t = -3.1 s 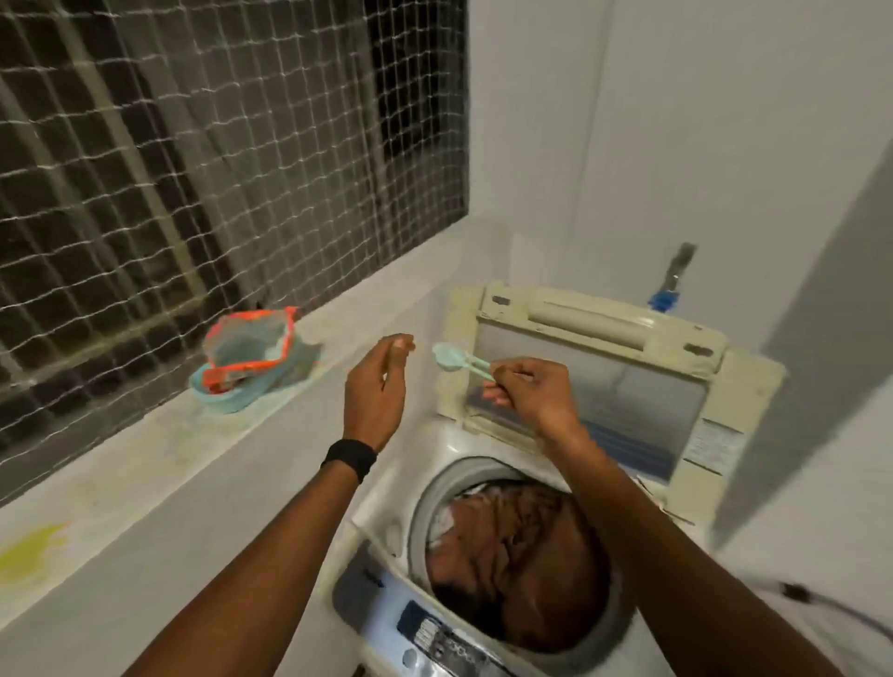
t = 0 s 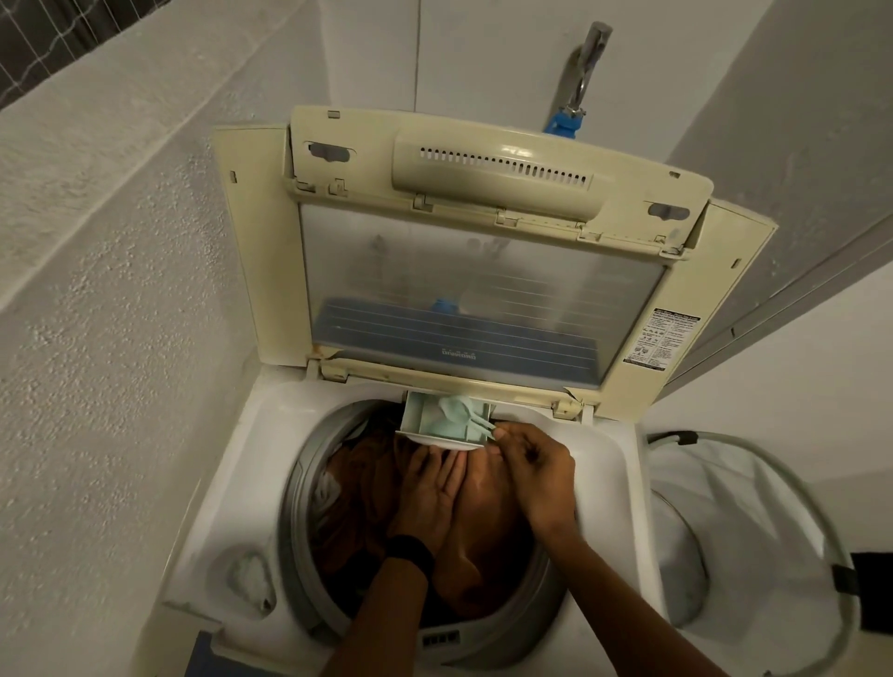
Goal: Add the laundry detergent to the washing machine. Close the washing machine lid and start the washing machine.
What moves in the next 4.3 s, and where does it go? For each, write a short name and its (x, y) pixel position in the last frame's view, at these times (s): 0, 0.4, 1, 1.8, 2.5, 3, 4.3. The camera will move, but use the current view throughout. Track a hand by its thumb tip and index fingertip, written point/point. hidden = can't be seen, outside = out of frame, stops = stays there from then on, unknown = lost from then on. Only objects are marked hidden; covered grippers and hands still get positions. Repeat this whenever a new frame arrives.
mint green plastic scoop: (465, 416) (481, 412) (482, 410) (370, 361) outside hidden hidden
right hand: (503, 432)/(497, 424) (513, 439)/(511, 431) (513, 438)/(512, 434) (426, 397)/(417, 389) outside outside (528, 208)/(558, 113)

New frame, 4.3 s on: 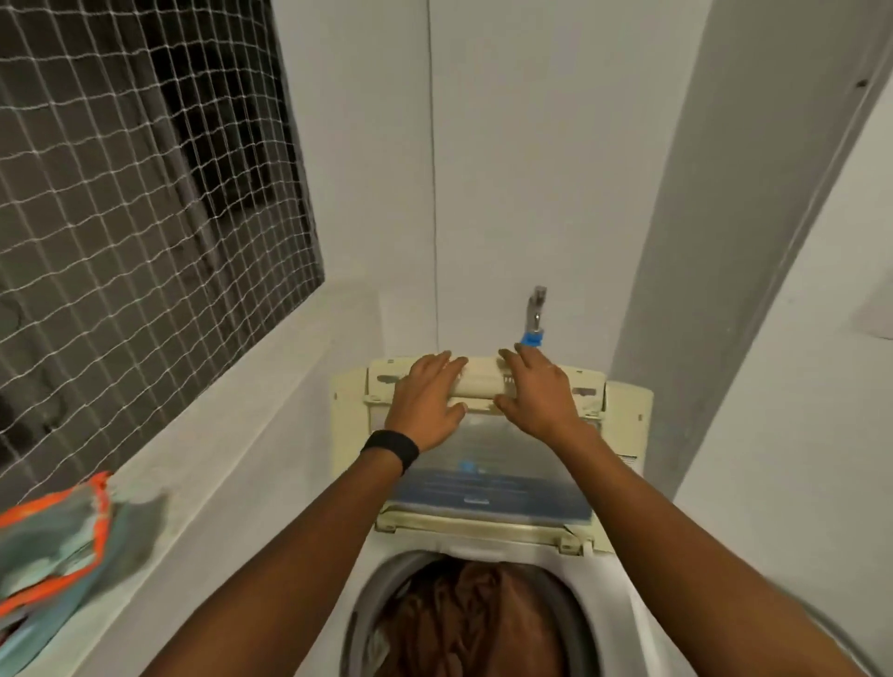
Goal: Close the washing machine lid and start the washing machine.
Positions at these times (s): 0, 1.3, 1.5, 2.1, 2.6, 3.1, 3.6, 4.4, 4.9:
washing machine lid with window: (484, 440) (458, 601) (464, 626) (462, 633) (461, 649) stops
left hand: (464, 403)/(461, 357) outside outside outside outside outside stops
right hand: (495, 399)/(503, 352) outside outside outside outside outside outside outside outside

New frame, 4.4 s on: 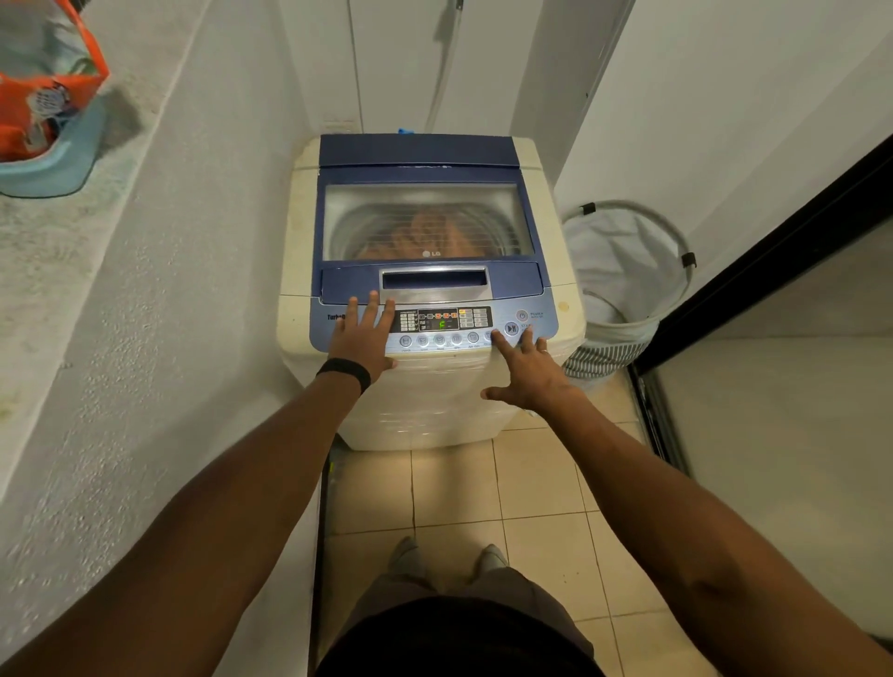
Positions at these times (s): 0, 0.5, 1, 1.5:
right hand: (482, 392)/(499, 327) (492, 396)/(496, 329) (488, 358)/(502, 326) (481, 351)/(498, 319)

